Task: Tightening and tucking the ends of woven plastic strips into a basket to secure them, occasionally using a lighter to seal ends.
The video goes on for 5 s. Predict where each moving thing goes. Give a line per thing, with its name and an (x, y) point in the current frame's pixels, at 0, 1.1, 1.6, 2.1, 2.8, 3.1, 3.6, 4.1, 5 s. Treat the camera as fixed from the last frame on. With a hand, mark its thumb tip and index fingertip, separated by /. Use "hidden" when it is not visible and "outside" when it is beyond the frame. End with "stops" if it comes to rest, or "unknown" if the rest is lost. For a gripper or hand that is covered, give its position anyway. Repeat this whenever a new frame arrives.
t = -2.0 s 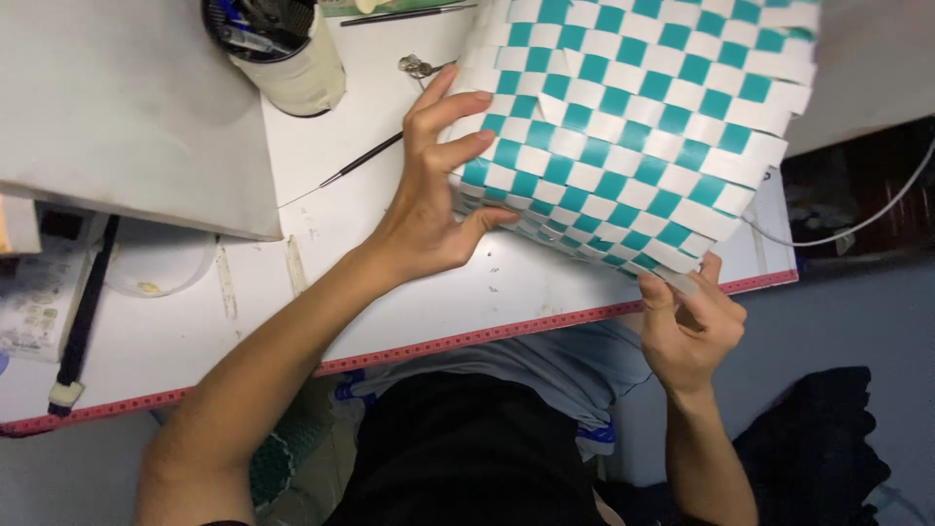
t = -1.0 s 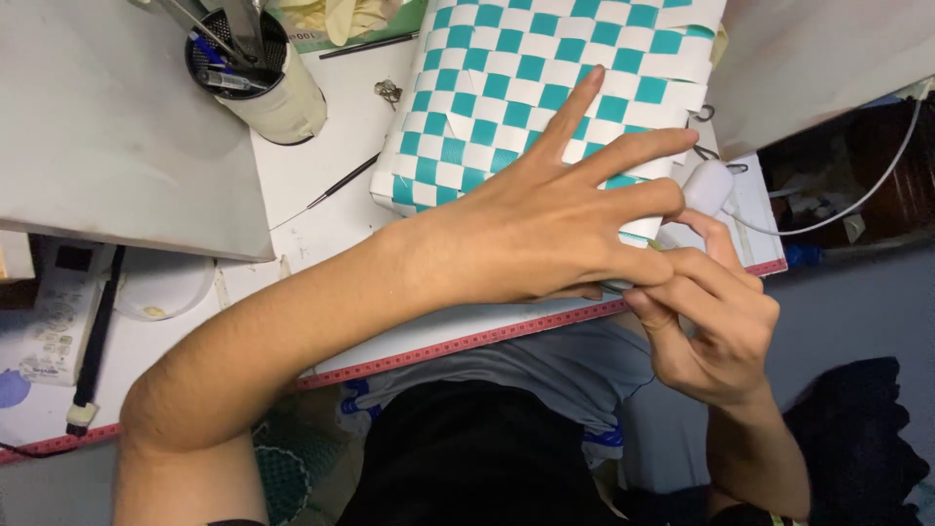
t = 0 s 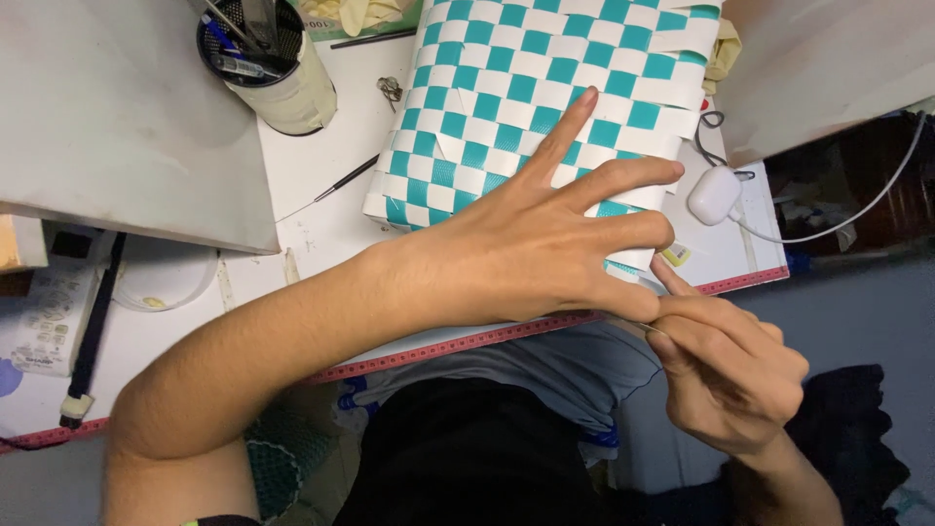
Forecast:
teal and white woven basket: (544, 120) (556, 158) (576, 162) (571, 150) (533, 120) (531, 129) (488, 159) (468, 176) (495, 127)
left hand: (621, 250)/(644, 306) (468, 283)/(471, 314) (465, 295)/(465, 318) (460, 285)/(462, 304) (446, 248)/(455, 277) (497, 275)/(497, 279) (532, 350)/(523, 347) (517, 351)/(536, 343) (526, 255)/(512, 265)
right hand: (654, 328)/(649, 330) (507, 333)/(511, 338) (513, 285)/(513, 285) (485, 290)/(486, 303) (512, 276)/(528, 284) (521, 344)/(539, 360) (542, 407)/(566, 401) (571, 418)/(572, 403) (530, 315)/(550, 259)

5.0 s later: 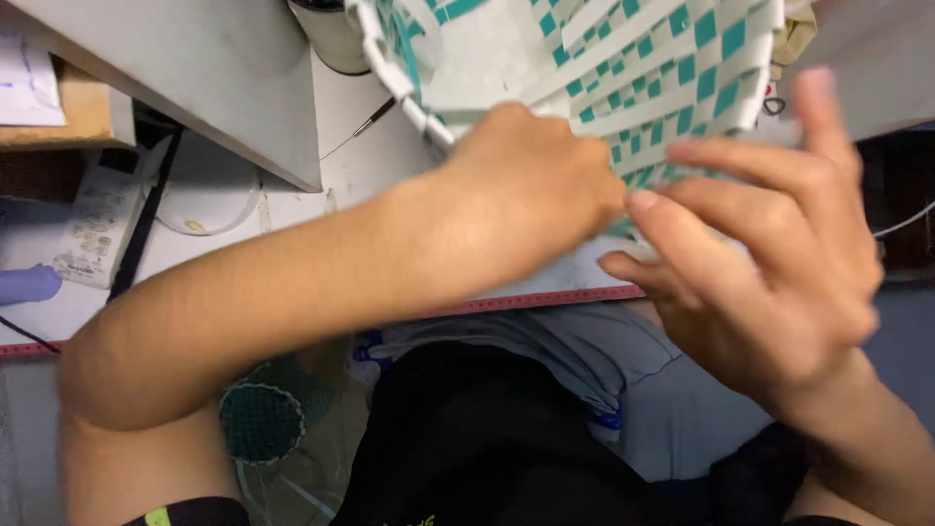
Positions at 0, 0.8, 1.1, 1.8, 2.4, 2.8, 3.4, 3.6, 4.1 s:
teal and white woven basket: (570, 73) (585, 79) (605, 90) (643, 115) (632, 104) (643, 89) (664, 85) (664, 81) (634, 95)
left hand: (581, 213)/(563, 223) (491, 153)/(493, 190) (499, 152)/(484, 188) (484, 112)/(460, 175) (485, 164)/(474, 198) (503, 180)/(496, 211) (593, 256)/(529, 204) (591, 248)/(531, 198) (551, 210)/(518, 225)
right hand: (607, 258)/(634, 202) (597, 178)/(570, 187) (536, 216)/(529, 228) (474, 179)/(480, 192) (507, 180)/(523, 200) (618, 321)/(619, 258) (638, 224)/(658, 204) (608, 241)/(637, 194) (622, 259)/(625, 265)

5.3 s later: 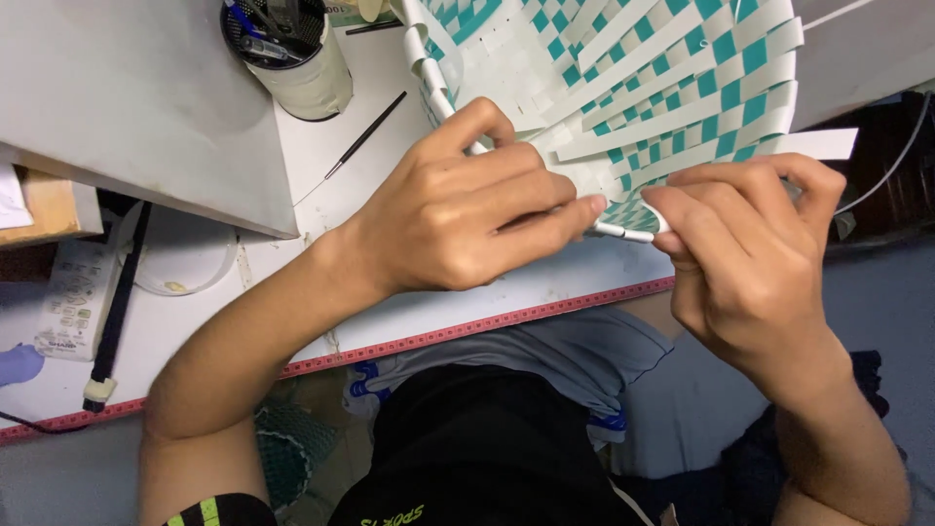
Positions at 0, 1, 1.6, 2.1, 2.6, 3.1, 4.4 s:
teal and white woven basket: (606, 95) (585, 90) (596, 78) (634, 71) (659, 74) (668, 69) (662, 62)
left hand: (598, 194)/(594, 203) (563, 184)/(577, 181) (569, 169)/(585, 176) (599, 186)/(604, 164) (585, 155)/(556, 149) (630, 132)/(621, 113) (605, 45)/(592, 105)
right hand: (664, 218)/(651, 202) (593, 238)/(614, 208) (617, 179)/(619, 200) (641, 159)/(643, 174) (665, 145)/(664, 157) (721, 110)/(718, 117) (748, 84)/(745, 95)

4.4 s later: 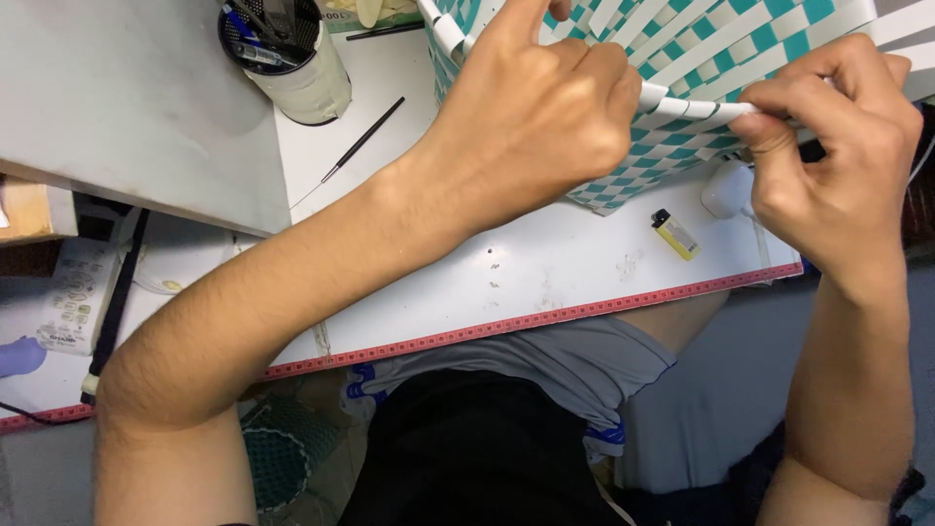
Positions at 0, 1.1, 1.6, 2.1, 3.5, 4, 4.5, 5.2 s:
left hand: (587, 57)/(575, 117) (631, 150)/(592, 111) (577, 97)/(591, 79) unknown
right hand: (742, 96)/(741, 107) (733, 97)/(738, 103) (720, 96)/(727, 106) (699, 109)/(720, 95) (642, 118)/(684, 157) (678, 77)/(726, 113) (662, 75)/(694, 110) (667, 89)/(684, 114)

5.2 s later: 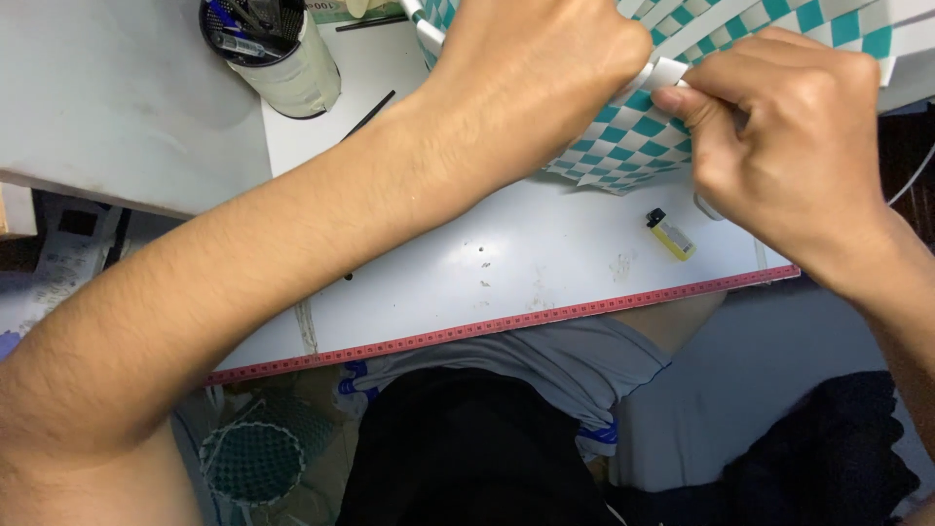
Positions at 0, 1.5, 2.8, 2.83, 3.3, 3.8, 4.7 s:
left hand: (539, 45)/(559, 97) (545, 78)/(553, 114) (574, 104)/(600, 119) (572, 104)/(601, 120) (569, 102)/(601, 121) (616, 162)/(605, 111) (592, 132)/(588, 143)
right hand: (671, 80)/(687, 107) (625, 100)/(679, 124) (649, 113)/(692, 108) (648, 114)/(692, 118) (684, 107)/(680, 159) (685, 104)/(699, 168) (710, 121)/(659, 153)

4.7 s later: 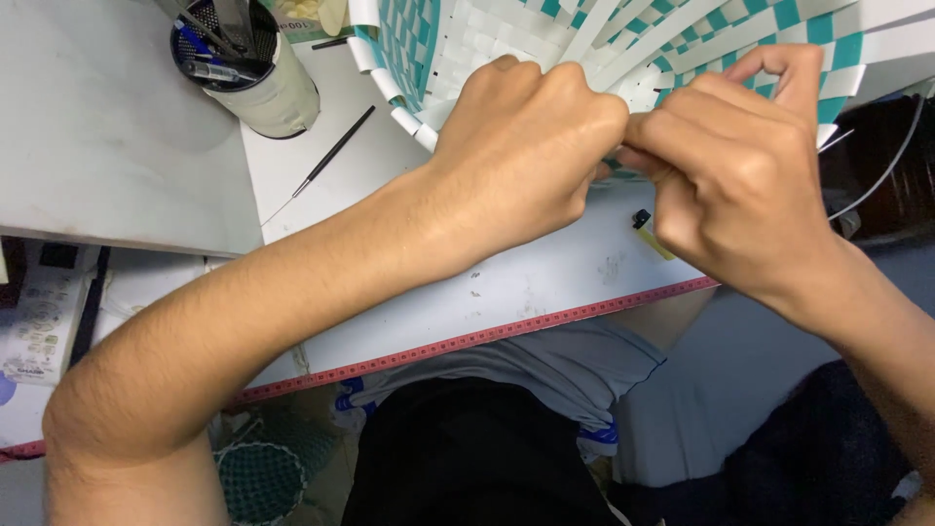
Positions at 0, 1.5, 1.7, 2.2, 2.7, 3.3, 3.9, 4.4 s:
teal and white woven basket: (602, 61) (569, 62) (554, 72) (561, 51) (589, 43) (586, 52) (579, 43) (590, 33)
left hand: (567, 143)/(564, 154) (522, 196)/(537, 225) (516, 193)/(531, 225) (525, 168)/(526, 208) (526, 130)/(557, 144) (532, 134)/(555, 145) (524, 115)/(557, 132) (630, 80)/(608, 105)
right hand: (681, 129)/(632, 163) (596, 236)/(625, 261) (583, 236)/(628, 262) (581, 234)/(612, 255) (673, 169)/(710, 139) (671, 128)/(667, 159) (594, 154)/(663, 129) (645, 96)/(639, 123)

